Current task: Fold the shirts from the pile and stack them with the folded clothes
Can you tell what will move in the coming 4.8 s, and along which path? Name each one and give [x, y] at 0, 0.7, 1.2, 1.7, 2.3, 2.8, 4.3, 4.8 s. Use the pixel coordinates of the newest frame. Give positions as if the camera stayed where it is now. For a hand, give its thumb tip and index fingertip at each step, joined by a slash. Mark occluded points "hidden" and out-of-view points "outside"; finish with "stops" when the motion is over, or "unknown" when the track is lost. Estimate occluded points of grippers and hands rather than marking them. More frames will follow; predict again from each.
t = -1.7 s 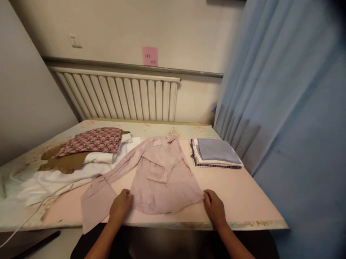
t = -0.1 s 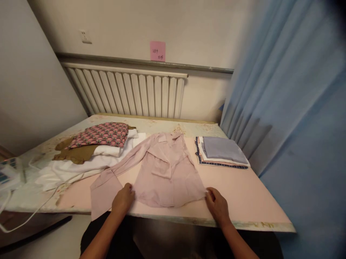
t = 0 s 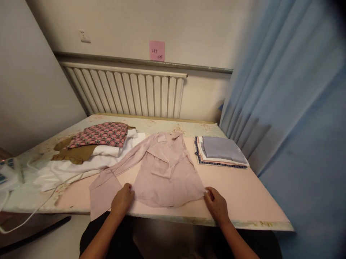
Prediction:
left hand: [131, 190]/[131, 188] [132, 191]/[132, 189] [133, 199]/[133, 194] [164, 197]/[165, 185] [163, 187]/[163, 177] [164, 172]/[166, 172] [149, 168]/[151, 168] [147, 167]/[149, 166]
right hand: [207, 193]/[206, 189] [208, 192]/[206, 187] [214, 192]/[211, 188] [185, 190]/[184, 180] [184, 192]/[183, 182] [185, 191]/[183, 182] [198, 188]/[194, 188] [185, 200]/[184, 200]

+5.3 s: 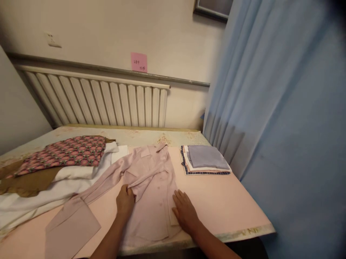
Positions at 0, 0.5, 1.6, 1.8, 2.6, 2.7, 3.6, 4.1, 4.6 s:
left hand: [129, 188]/[132, 187] [156, 174]/[156, 171] [172, 183]/[173, 175] [172, 186]/[173, 176] [166, 206]/[171, 195] [167, 208]/[171, 198] [153, 213]/[157, 202] [148, 212]/[150, 201] [147, 212]/[150, 201]

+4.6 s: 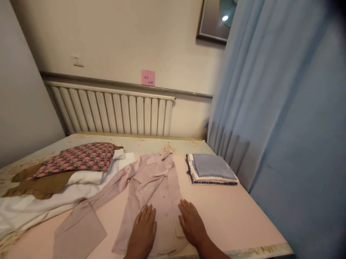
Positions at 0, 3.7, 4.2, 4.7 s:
pale pink long-sleeved shirt: [154, 197] [161, 192] stops
right hand: [183, 217]/[178, 205] [170, 160]/[169, 161] [166, 156]/[167, 155] [165, 160]/[163, 160]

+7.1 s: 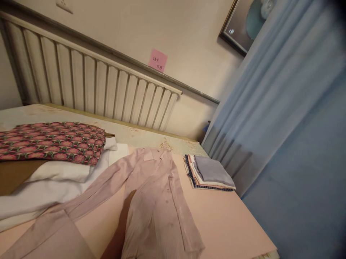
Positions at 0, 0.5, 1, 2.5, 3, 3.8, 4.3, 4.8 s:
pale pink long-sleeved shirt: hidden [155, 201] [154, 193] [156, 199] stops

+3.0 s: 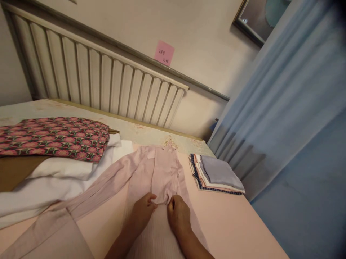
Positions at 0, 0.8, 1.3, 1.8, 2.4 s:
left hand: [154, 205]/[156, 199] [154, 205]/[156, 199] [154, 204]/[156, 199] [152, 201]/[155, 197] [149, 198]/[154, 195]
right hand: [174, 202]/[171, 205] [175, 205]/[172, 206] [173, 204]/[169, 207] [179, 200]/[176, 204] [182, 194]/[178, 195]

